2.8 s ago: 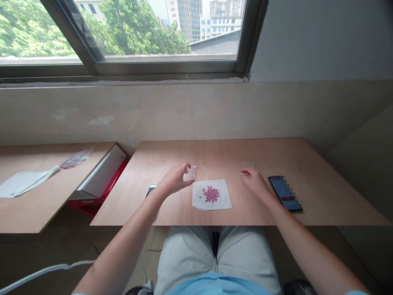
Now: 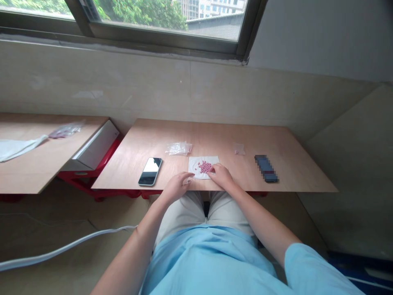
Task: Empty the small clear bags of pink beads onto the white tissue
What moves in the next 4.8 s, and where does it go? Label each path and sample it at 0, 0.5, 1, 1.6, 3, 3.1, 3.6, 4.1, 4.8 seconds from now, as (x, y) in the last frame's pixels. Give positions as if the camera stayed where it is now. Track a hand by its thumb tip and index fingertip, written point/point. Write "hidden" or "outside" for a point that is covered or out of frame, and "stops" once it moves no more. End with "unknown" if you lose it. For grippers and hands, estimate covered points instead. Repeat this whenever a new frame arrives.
left hand: (190, 182)/(196, 176) (195, 183)/(195, 176) (199, 179)/(198, 174) (199, 180)/(202, 174) (199, 178)/(201, 174) (200, 179)/(200, 175) (202, 182)/(197, 179) (202, 181)/(198, 178) (200, 178)/(199, 173)
right hand: (209, 172)/(211, 172) (207, 165)/(206, 168) (213, 170)/(213, 171) (209, 173)/(210, 174) (220, 166)/(218, 166) (219, 168)/(217, 167) (213, 170)/(213, 170) (200, 170)/(199, 169) (214, 169)/(214, 168)

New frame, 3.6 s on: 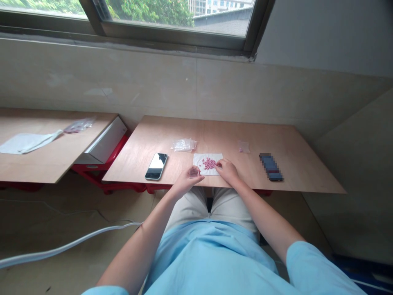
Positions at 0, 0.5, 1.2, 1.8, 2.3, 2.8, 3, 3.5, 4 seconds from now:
left hand: (205, 177)/(201, 174) (206, 176)/(202, 173) (204, 173)/(203, 168) (203, 173)/(203, 167) (202, 172)/(199, 169) (198, 171)/(196, 167) (201, 174)/(199, 170) (203, 174)/(202, 171) (204, 176)/(203, 170)
right hand: (217, 166)/(217, 166) (204, 165)/(203, 165) (218, 166)/(217, 164) (218, 166)/(217, 164) (217, 166)/(217, 165) (218, 165)/(217, 165) (218, 166)/(217, 164) (218, 166)/(216, 165) (219, 155)/(217, 157)

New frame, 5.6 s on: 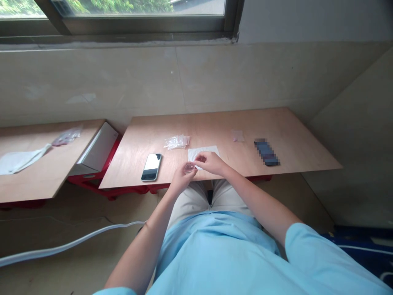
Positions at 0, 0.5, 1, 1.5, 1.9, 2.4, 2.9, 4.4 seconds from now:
small clear plastic bag: (190, 169) (190, 173) (191, 175) (191, 176) (191, 176) (190, 175) (191, 171) (191, 177)
right hand: (197, 161)/(197, 162) (210, 161)/(210, 161) (204, 150)/(203, 154) (203, 168)/(199, 168) (198, 181)/(195, 180) (206, 167)/(204, 166) (205, 163)/(209, 162) (201, 162)/(199, 163)

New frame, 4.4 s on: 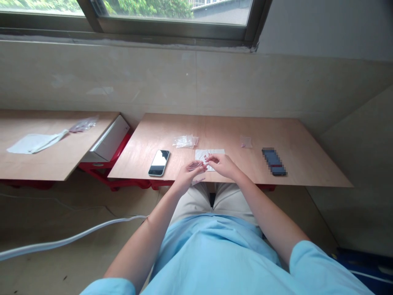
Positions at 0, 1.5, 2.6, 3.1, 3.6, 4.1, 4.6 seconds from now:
small clear plastic bag: (199, 175) (206, 176) (209, 176) (208, 178) (209, 180) (205, 176) (201, 173)
left hand: (203, 168)/(203, 164) (205, 165)/(207, 168) (209, 171)/(209, 173) (211, 173)/(211, 175) (211, 174)/(211, 177) (206, 171)/(206, 174) (196, 163)/(197, 165)
right hand: (210, 162)/(207, 163) (208, 181)/(208, 183) (213, 170)/(212, 170) (213, 173)/(211, 173) (212, 176)/(212, 176) (211, 178)/(213, 180) (211, 181)/(212, 183)

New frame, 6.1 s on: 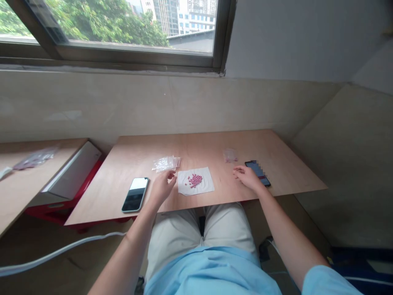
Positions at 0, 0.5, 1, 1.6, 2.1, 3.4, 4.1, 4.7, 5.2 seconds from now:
small clear plastic bag: hidden (167, 162) (164, 156) (193, 200) (193, 231) (179, 196) (176, 196) (169, 193) (172, 193)
left hand: (177, 177)/(177, 174) (167, 169)/(167, 156) (170, 159)/(166, 151) (196, 199)/(196, 196) (195, 239)/(199, 228) (181, 201)/(181, 196) (179, 198)/(179, 195) (176, 191)/(177, 186) (179, 193)/(180, 187)
right hand: (234, 172)/(233, 171) (217, 188)/(215, 186) (217, 189)/(215, 187) (211, 202)/(204, 197) (201, 246)/(191, 244) (198, 185)/(196, 183) (196, 176)/(195, 177) (186, 187)/(186, 187) (178, 181)/(179, 178)

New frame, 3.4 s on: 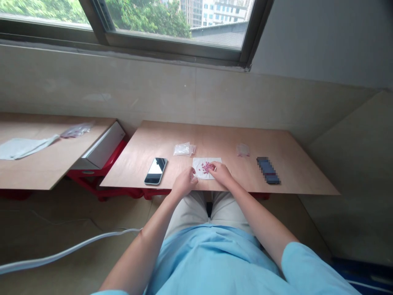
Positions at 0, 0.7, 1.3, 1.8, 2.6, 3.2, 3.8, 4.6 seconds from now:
small clear plastic bag: (194, 175) (192, 174) (186, 171) (189, 170) (189, 170) (190, 174) (188, 168) (187, 171)
left hand: (195, 179)/(196, 175) (195, 176)/(194, 174) (193, 169)/(193, 166) stops
right hand: (211, 169)/(209, 167) (211, 160)/(209, 162) (200, 170)/(200, 169) (196, 161)/(196, 159) (204, 167)/(204, 168) (204, 158)/(202, 159) (202, 165)/(203, 167) (199, 157)/(198, 158)

